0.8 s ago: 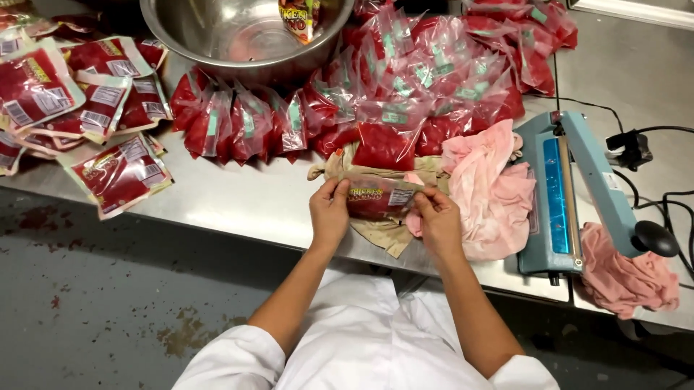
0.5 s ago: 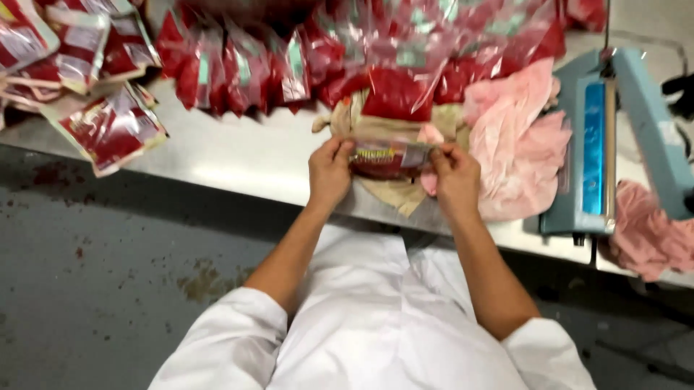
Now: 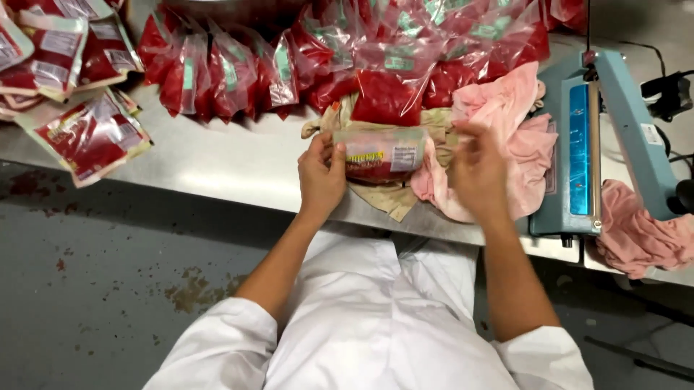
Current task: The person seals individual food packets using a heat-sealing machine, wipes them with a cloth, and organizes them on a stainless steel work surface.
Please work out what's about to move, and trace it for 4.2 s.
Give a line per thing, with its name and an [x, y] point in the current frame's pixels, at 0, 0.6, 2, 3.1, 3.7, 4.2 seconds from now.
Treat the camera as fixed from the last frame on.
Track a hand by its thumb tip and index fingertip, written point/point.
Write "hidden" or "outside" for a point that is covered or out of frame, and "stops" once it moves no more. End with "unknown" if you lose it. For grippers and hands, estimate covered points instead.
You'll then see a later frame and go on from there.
red printed chicken food packet: [382, 155] [380, 151] [362, 173] [382, 154] [370, 159] [503, 209]
light pink wiping cloth: [506, 141] [486, 131] [477, 144] [498, 153] [509, 144] [509, 144]
left hand: [340, 138]/[342, 136] [342, 132]/[340, 126] [345, 149]/[350, 155] [345, 134]/[346, 137] [340, 131]/[342, 133] [463, 190]/[483, 197]
right hand: [464, 142]/[461, 124] [454, 174]/[454, 144] [371, 150]/[371, 138] [432, 162]/[445, 121] [383, 150]/[383, 145] [546, 209]/[541, 223]

